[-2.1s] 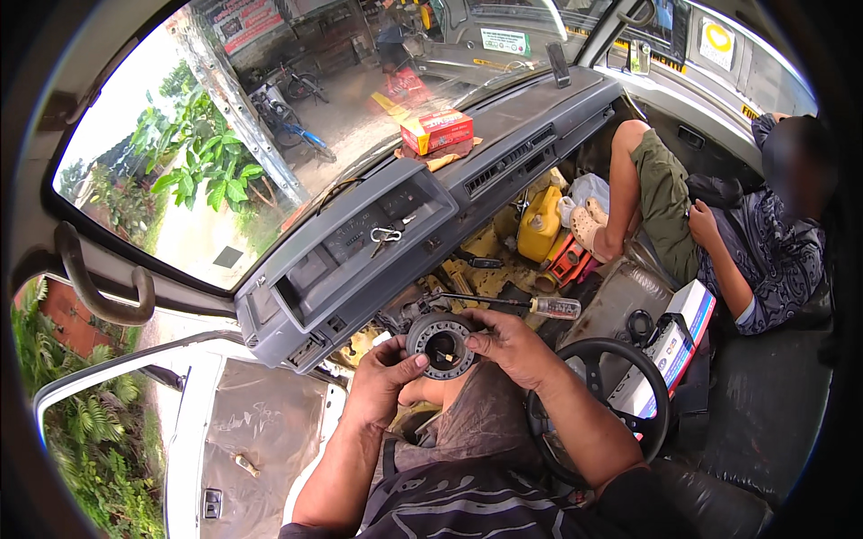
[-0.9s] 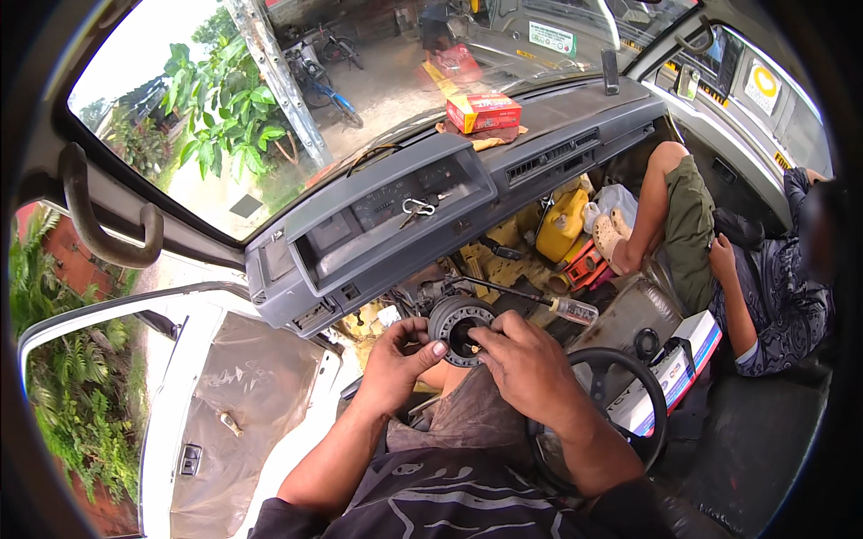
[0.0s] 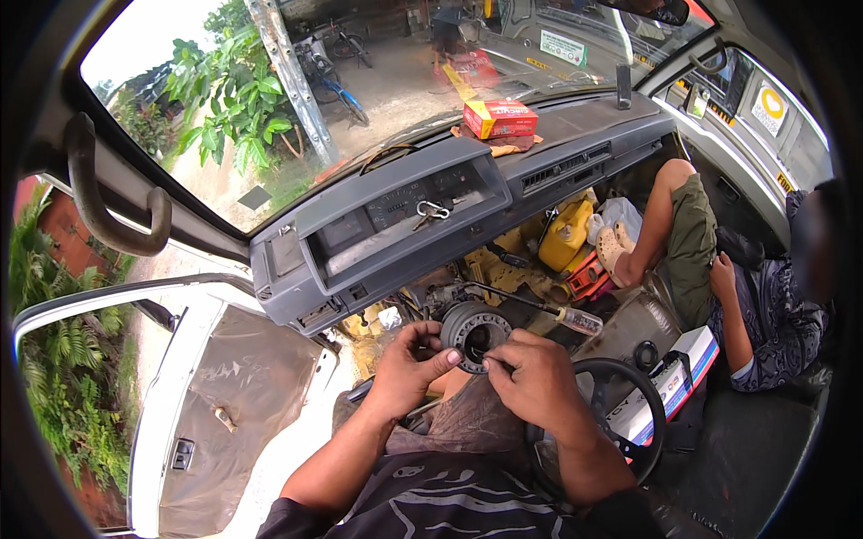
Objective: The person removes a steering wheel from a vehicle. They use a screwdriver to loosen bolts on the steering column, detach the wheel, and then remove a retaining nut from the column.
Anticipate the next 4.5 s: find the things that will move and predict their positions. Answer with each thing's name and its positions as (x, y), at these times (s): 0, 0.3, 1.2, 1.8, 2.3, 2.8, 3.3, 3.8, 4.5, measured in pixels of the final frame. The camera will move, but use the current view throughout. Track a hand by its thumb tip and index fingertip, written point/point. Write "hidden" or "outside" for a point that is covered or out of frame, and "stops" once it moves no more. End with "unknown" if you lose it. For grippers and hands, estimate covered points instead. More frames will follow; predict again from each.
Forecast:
grey steering wheel hub adapter: (477, 337) (478, 337) (477, 337) (477, 338) (466, 340) (469, 343) (473, 344) (470, 341) (460, 343)
left hand: (458, 354)/(443, 330) (460, 355)/(442, 330) (458, 356)/(442, 331) (455, 357)/(439, 330) (447, 356)/(431, 330) (456, 366)/(431, 323) (472, 386)/(453, 306) (450, 398)/(422, 329) (466, 395)/(441, 308)
right hand: (488, 363)/(490, 359) (489, 363)/(491, 358) (489, 367)/(491, 359) (490, 368)/(491, 358) (525, 329)/(525, 319) (503, 334)/(491, 320) (508, 305)/(505, 292) (434, 212)/(429, 209) (513, 324)/(511, 312)

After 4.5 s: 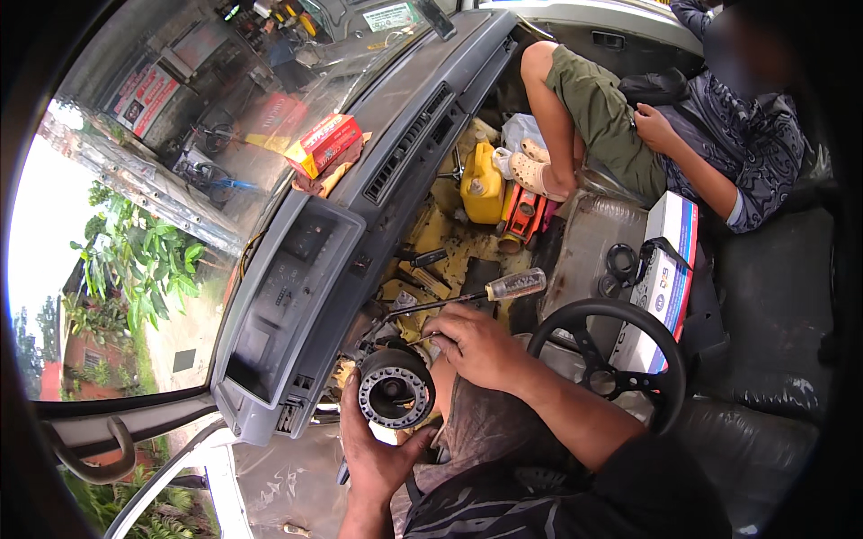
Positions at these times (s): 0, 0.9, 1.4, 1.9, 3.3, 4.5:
left hand: (433, 430)/(353, 374) (433, 429)/(361, 382) (438, 425)/(364, 378) (417, 428)/(390, 394) (409, 413)/(407, 396) (411, 408)/(406, 398)
right hand: (436, 341)/(427, 330) (420, 326)/(403, 319) (405, 328)/(402, 320) (394, 313)/(405, 319) stops

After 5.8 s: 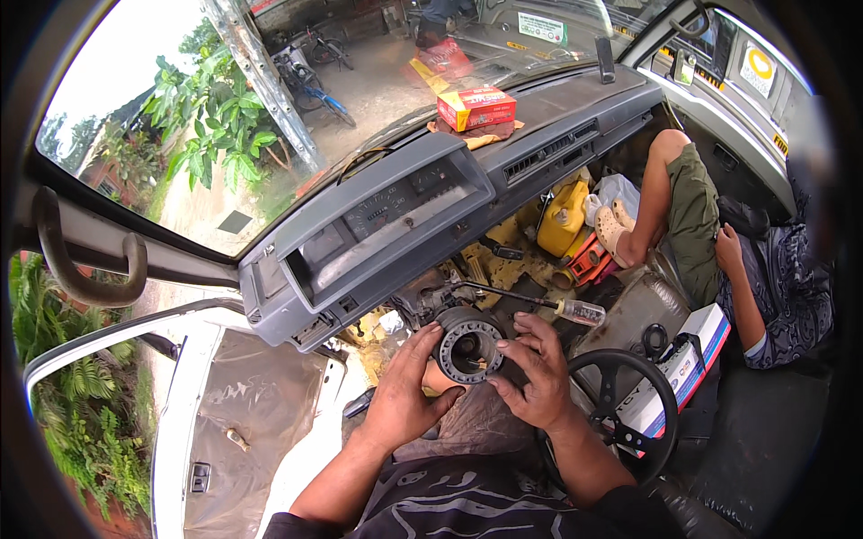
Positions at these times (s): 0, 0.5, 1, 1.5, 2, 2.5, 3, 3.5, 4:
grey steering wheel hub adapter: (469, 346) (468, 346) (468, 346) (468, 346) (431, 348) (450, 345) (456, 350) (464, 349) (474, 345)
left hand: (457, 394)/(438, 327) (444, 407)/(428, 355) (434, 404)/(421, 370) (443, 386)/(442, 370) (436, 380)/(434, 369) (437, 390)/(430, 361) (427, 337)/(421, 315) (449, 352)/(440, 322) (459, 345)/(446, 316)
right hand: (485, 380)/(495, 342) (509, 346)/(514, 335) (487, 383)/(496, 369) (465, 413)/(478, 393) (474, 368)/(462, 354) (484, 369)/(482, 331) (489, 365)/(485, 328) (501, 358)/(487, 329) (509, 343)/(495, 315)

